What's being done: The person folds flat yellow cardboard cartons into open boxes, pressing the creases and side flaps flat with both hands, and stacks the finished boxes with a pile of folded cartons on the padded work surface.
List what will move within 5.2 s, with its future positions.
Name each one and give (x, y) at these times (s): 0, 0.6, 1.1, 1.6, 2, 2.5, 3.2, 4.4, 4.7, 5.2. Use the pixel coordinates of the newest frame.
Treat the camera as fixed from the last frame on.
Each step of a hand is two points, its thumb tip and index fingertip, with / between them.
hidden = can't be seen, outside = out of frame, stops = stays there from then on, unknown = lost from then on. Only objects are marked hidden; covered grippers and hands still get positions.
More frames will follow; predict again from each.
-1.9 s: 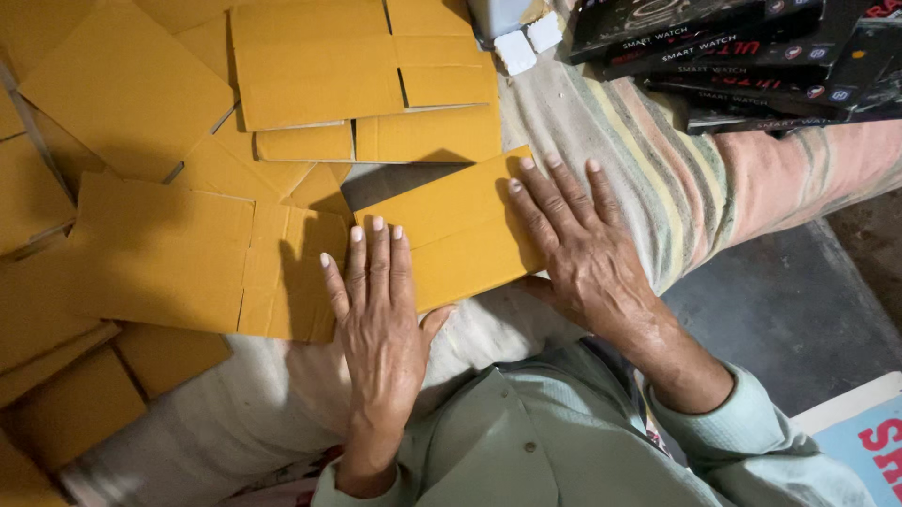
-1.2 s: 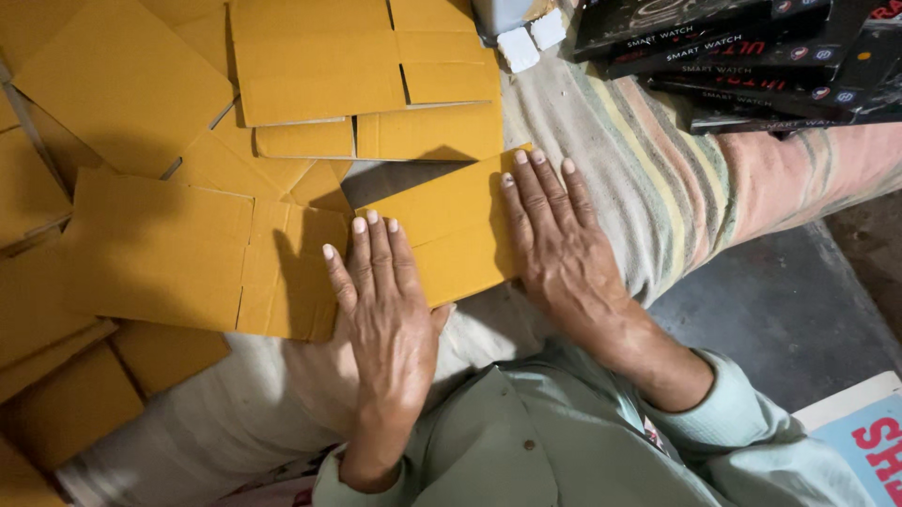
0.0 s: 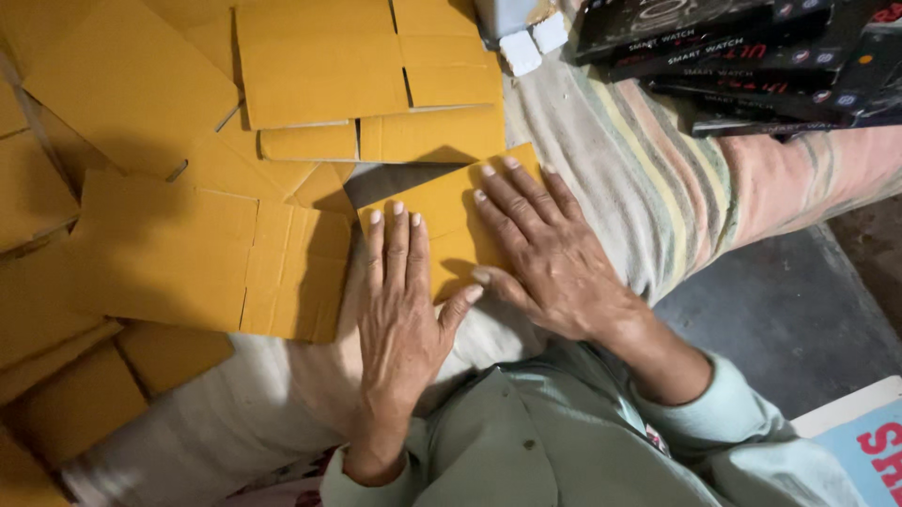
yellow cardboard carton: (462, 230) (457, 225) (449, 226) (444, 229) (449, 225) (450, 230) (451, 229) (462, 221) (459, 229) (460, 233)
left hand: (476, 286)/(410, 214) (397, 263)/(399, 224) (408, 230)/(380, 175) (435, 223)/(397, 172) (431, 223)/(398, 171) (445, 243)/(393, 179) (433, 227)/(383, 178) (469, 202)/(455, 156) (420, 205)/(405, 179) (422, 214)/(410, 188)
right hand: (478, 273)/(482, 189) (536, 205)/(524, 174) (507, 195)/(497, 136) (481, 220)/(480, 142) (421, 238)/(415, 171) (442, 195)/(458, 128) (472, 161)/(493, 154) (478, 170)/(495, 166) (468, 170)/(487, 161) (433, 198)/(450, 168)

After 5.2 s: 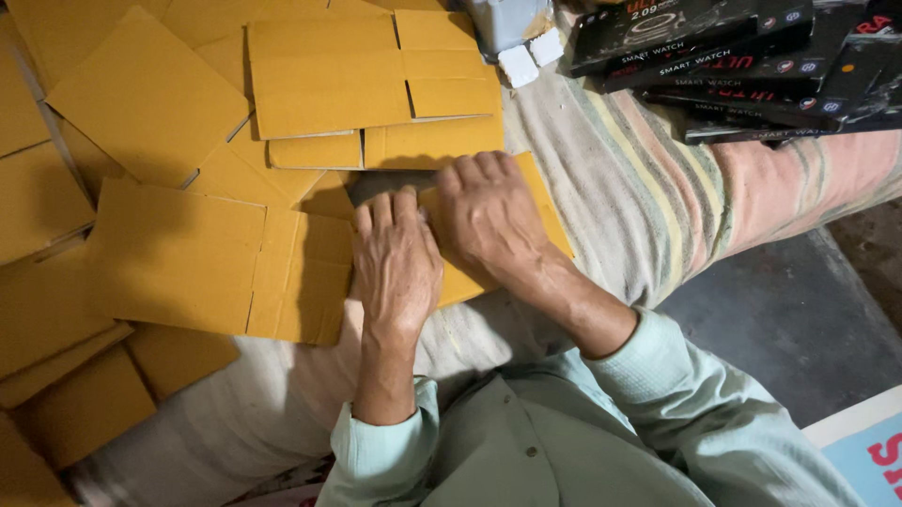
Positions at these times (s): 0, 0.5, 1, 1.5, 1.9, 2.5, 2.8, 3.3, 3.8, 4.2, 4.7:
left hand: (424, 220)/(412, 195) (427, 225)/(414, 194) (436, 229)/(425, 184) (440, 229)/(424, 183) (445, 225)/(423, 183) (439, 232)/(416, 187) (441, 224)/(419, 184) (454, 226)/(436, 184) (456, 223)/(441, 181) (464, 218)/(454, 179) (431, 214)/(421, 205)
right hand: (434, 204)/(451, 176) (429, 219)/(439, 194) (438, 219)/(441, 187) (438, 210)/(441, 186) (471, 188)/(481, 176) (444, 229)/(442, 192) (465, 199)/(469, 183) (461, 210)/(479, 184) (465, 203)/(477, 187) (468, 201)/(467, 179) (470, 206)/(472, 187)

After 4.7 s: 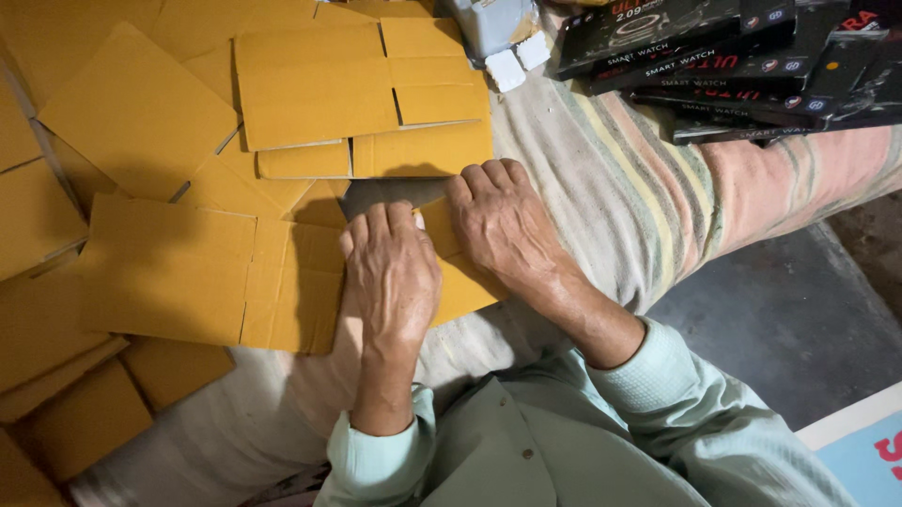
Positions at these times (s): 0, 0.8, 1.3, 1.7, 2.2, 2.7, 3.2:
left hand: (421, 221)/(411, 212) (433, 237)/(419, 203) (437, 229)/(422, 206) (436, 228)/(423, 202) (438, 248)/(412, 197) (428, 240)/(409, 194) (426, 238)/(408, 196)
right hand: (460, 212)/(461, 193) (443, 235)/(442, 208) (454, 209)/(465, 196) (449, 213)/(461, 190) (445, 238)/(450, 201) (437, 233)/(434, 179) (462, 219)/(465, 158)

